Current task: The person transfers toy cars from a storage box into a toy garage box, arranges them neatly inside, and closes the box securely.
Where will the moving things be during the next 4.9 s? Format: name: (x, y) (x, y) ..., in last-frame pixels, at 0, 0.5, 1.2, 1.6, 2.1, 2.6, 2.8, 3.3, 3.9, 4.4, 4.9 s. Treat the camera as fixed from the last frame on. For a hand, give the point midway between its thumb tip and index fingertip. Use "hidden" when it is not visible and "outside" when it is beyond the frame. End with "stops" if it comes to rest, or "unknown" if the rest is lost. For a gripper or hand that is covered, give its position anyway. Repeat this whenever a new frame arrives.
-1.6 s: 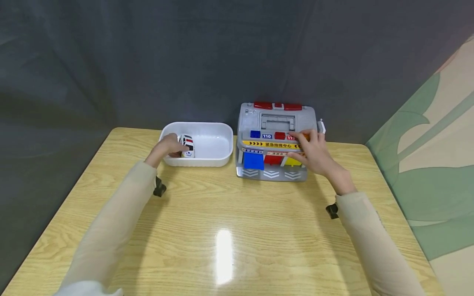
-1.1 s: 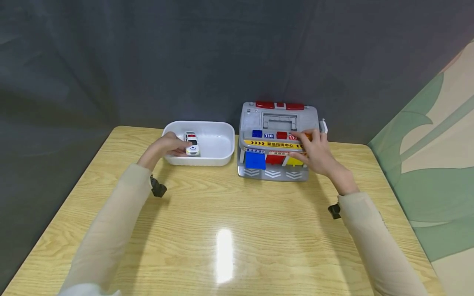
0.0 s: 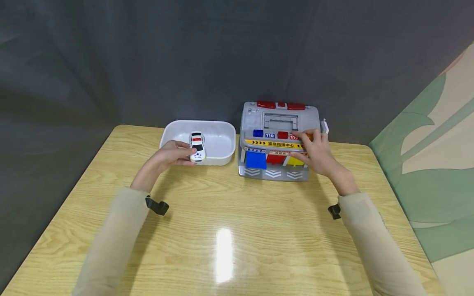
white toy police car: (197, 146) (201, 153) (207, 161) (209, 169) (213, 176) (221, 178) (227, 179) (240, 178) (251, 180) (253, 178) (254, 177)
left hand: (199, 150) (202, 157) (208, 165) (212, 174) (216, 183) (224, 184) (229, 184) (242, 184) (252, 185) (256, 182) (256, 180)

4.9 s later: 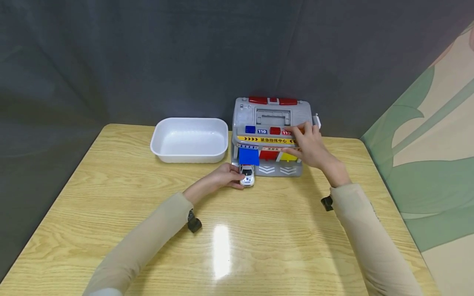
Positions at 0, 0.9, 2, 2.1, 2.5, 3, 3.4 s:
left hand: (250, 177) (249, 169) (249, 165) (248, 165) (245, 164) stops

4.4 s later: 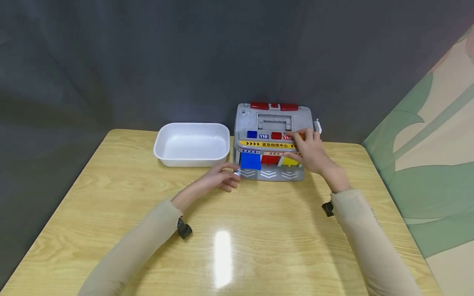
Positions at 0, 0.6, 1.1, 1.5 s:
left hand: (242, 171) (251, 144) (255, 142) (264, 143)

